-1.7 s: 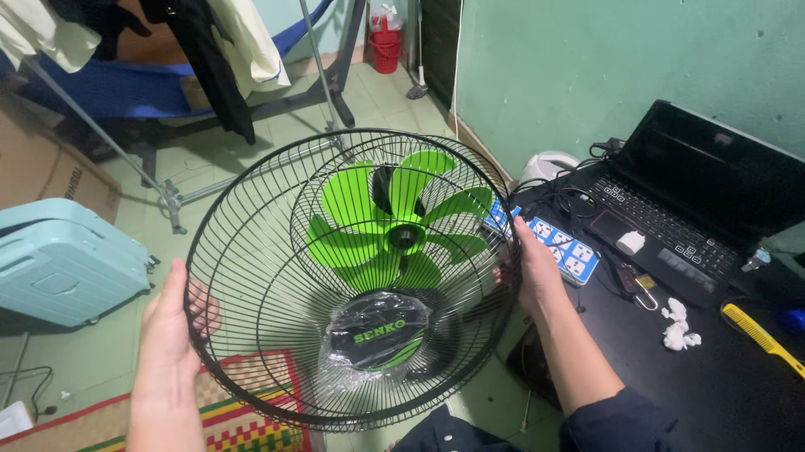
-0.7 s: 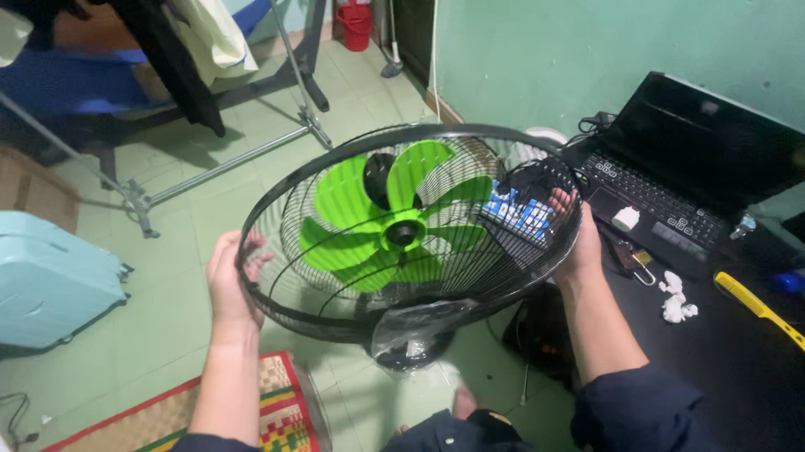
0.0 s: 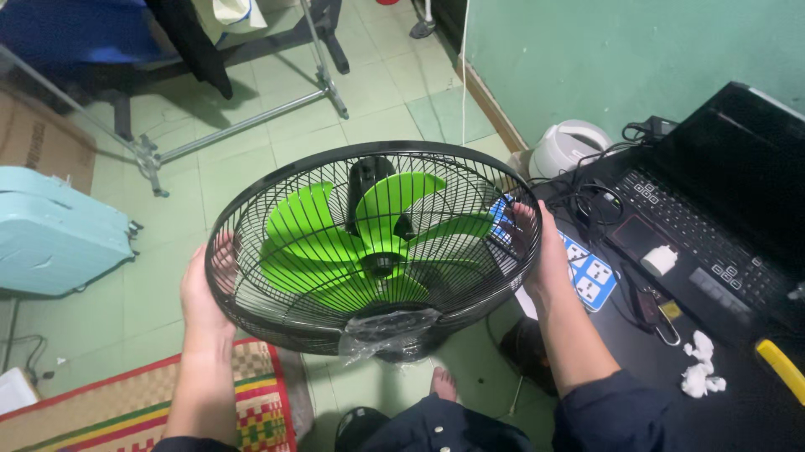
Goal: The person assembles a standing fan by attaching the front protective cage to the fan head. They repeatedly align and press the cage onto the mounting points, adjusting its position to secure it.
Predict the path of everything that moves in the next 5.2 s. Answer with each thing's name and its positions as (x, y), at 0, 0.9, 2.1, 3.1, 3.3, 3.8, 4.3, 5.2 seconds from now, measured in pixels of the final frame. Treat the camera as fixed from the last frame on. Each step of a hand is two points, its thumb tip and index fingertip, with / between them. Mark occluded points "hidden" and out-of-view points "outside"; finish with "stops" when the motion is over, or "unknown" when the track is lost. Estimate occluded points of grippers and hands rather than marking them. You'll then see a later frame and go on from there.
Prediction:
black wire front fan cage: (375, 254) (377, 245) (375, 245) (372, 247) (369, 247) (361, 247) (347, 241) (351, 242)
standing fan with green blades: (380, 264) (376, 258) (377, 259) (380, 260) (380, 260) (368, 262) (355, 256) (355, 257)
left hand: (203, 246)/(221, 235) (222, 231)/(247, 226) (221, 227)/(249, 226) (201, 228)/(246, 236) (201, 228)/(244, 240) (190, 232)/(242, 236) (253, 213)/(239, 185) (304, 228)/(267, 165)
right hand: (542, 202)/(519, 207) (532, 207)/(510, 207) (542, 211)/(506, 215) (520, 193)/(502, 191) (517, 180)/(510, 211) (466, 175)/(471, 163) (449, 163)/(458, 156) (442, 169)/(453, 161)

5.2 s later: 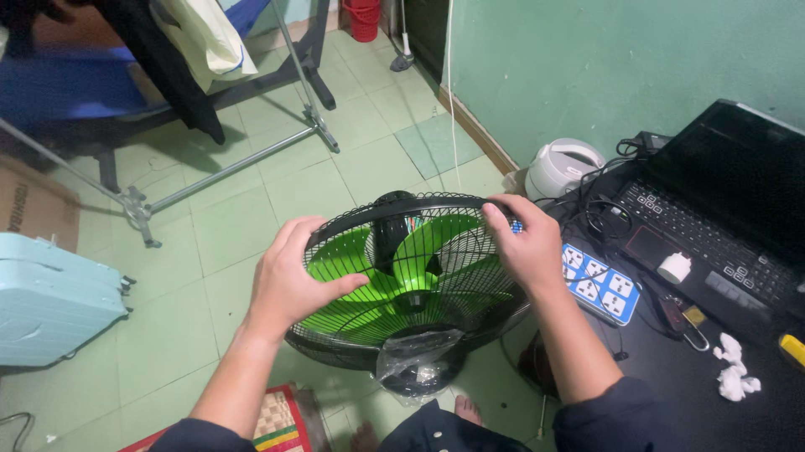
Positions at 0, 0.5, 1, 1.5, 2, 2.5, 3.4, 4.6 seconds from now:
left hand: (365, 278)/(324, 220) (363, 279)/(325, 222) (353, 277)/(320, 222) (374, 257)/(343, 203) (421, 242)/(386, 190) (484, 241)/(435, 197) (481, 223)/(429, 211) (322, 239)/(310, 230)
right hand: (487, 209)/(492, 200) (522, 209)/(509, 214) (527, 222)/(512, 217) (516, 227)/(509, 226) (516, 229)/(508, 228) (521, 224)/(512, 221) (490, 196)/(485, 196) (491, 188)/(490, 197)

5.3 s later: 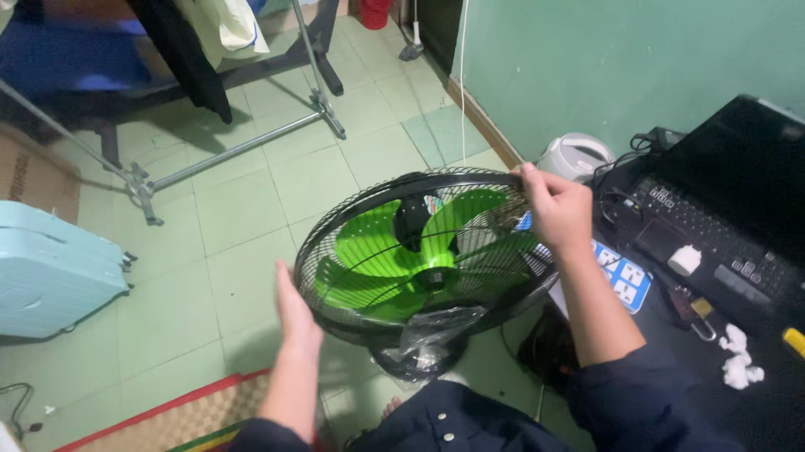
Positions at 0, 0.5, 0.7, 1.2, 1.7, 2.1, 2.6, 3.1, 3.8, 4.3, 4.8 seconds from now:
black wire front fan cage: (428, 261) (422, 260) (424, 262) (420, 257) (417, 259) (419, 263) (414, 275) (427, 268) (425, 260) stops
left hand: (278, 260)/(306, 254) (281, 261)/(304, 257) (286, 259)/(307, 256) (285, 263)/(310, 259) (284, 261)/(312, 256) (290, 264)/(312, 259) (281, 272)/(289, 291) (277, 265)/(293, 267) (280, 270)/(288, 268) (279, 264)/(314, 263) (287, 263)/(315, 258)
right hand: (527, 167)/(520, 171) (533, 168)/(521, 166) (530, 167)/(520, 168) (525, 156)/(517, 160) (518, 156)/(511, 166) (473, 161)/(478, 149) (524, 171)/(525, 155) (588, 204)/(574, 197) (570, 189)/(553, 196) (572, 189)/(557, 196) (572, 192)/(553, 187)

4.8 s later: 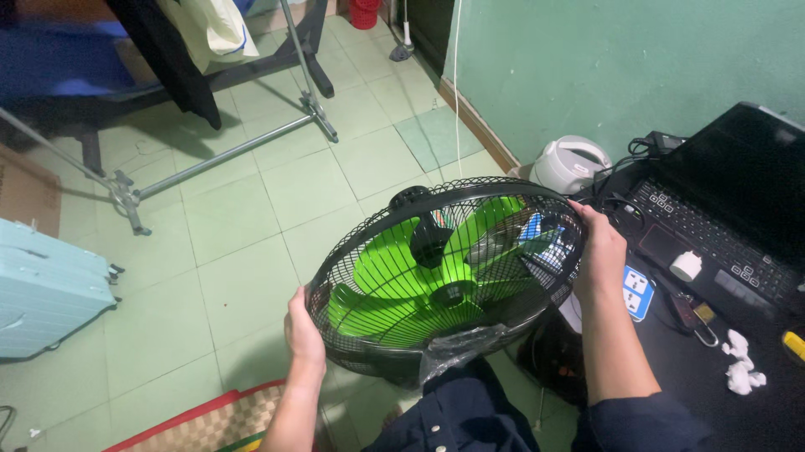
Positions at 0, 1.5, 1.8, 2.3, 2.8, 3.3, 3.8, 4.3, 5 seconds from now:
black wire front fan cage: (447, 279) (439, 283) (439, 281) (442, 281) (439, 283) (437, 284) (438, 280) (440, 289) (507, 409)
left hand: (296, 290)/(323, 281) (289, 285)/(320, 279) (287, 282)/(315, 277) (287, 282)/(312, 281) (284, 285)/(307, 285) (284, 285)/(309, 281) (283, 287)/(306, 281) (285, 289)/(305, 273) (276, 399)/(296, 419)
right hand: (589, 209)/(567, 203) (579, 212)/(557, 217) (579, 212)/(560, 222) (582, 248)/(559, 246) (578, 254)/(555, 253) (575, 264)/(546, 261) (588, 252)/(555, 250) (587, 266)/(561, 256) (674, 314)/(647, 325)

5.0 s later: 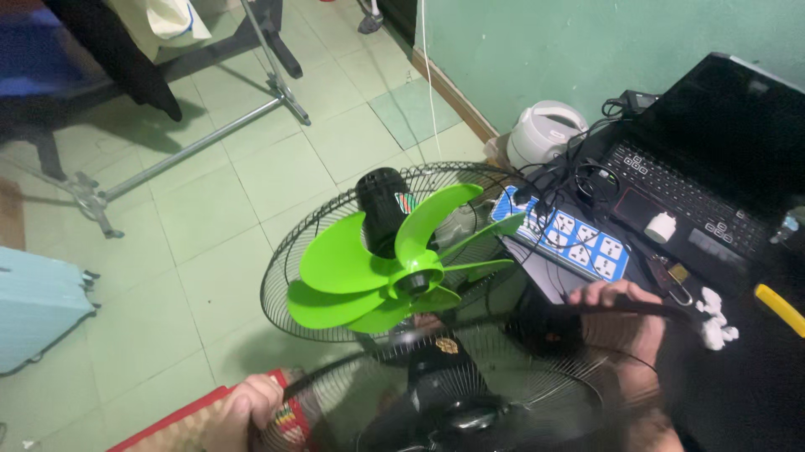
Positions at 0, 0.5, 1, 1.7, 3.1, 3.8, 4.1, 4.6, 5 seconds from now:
black wire front fan cage: (472, 395) (470, 441) (481, 445) (478, 429) (455, 435) (457, 446) (455, 450) outside outside
left hand: (237, 401)/(260, 419) (196, 444)/outside (280, 432)/(278, 451) (385, 319)/(388, 331) (402, 320)/(405, 323) (404, 322)/(408, 324) (404, 326)/(409, 333) (318, 361)/(319, 371) (316, 361)/(323, 366)
right hand: (642, 287)/(615, 300) (711, 320)/(685, 363) (707, 309)/(696, 366) (614, 257)/(616, 304) (450, 325)/(451, 335) (424, 329)/(424, 328) (425, 333)/(426, 326) (417, 340)/(421, 343) (420, 336)/(423, 344)

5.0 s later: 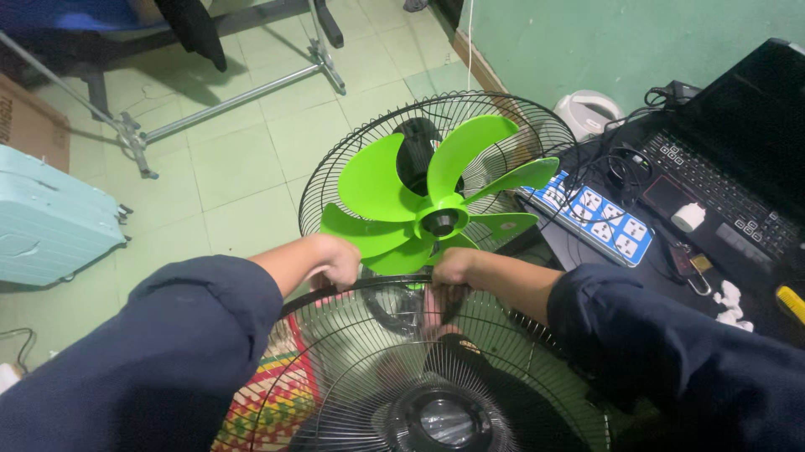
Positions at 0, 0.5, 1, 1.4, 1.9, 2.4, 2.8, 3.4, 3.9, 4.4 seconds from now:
black wire front fan cage: (428, 387) (407, 377) (397, 373) (413, 367) (415, 339) (418, 316) (428, 317) (407, 348) (411, 398) (381, 411)
left hand: (338, 289)/(343, 296) (369, 182)/(371, 189) (362, 110)/(365, 118) (306, 136)/(308, 143) (261, 265)/(249, 301) (279, 228)/(275, 273) (297, 225)/(280, 268) (279, 236)/(277, 286) (246, 321)/(247, 312) (246, 284)/(263, 281)
right hand: (435, 285)/(436, 293) (438, 283)/(436, 286) (418, 279)/(416, 277) (435, 276)/(431, 280) (428, 270)/(426, 260) (287, 287)/(266, 293) (304, 281)/(275, 297) (282, 270)/(275, 246) (271, 287)/(282, 277) (282, 259)/(310, 236)

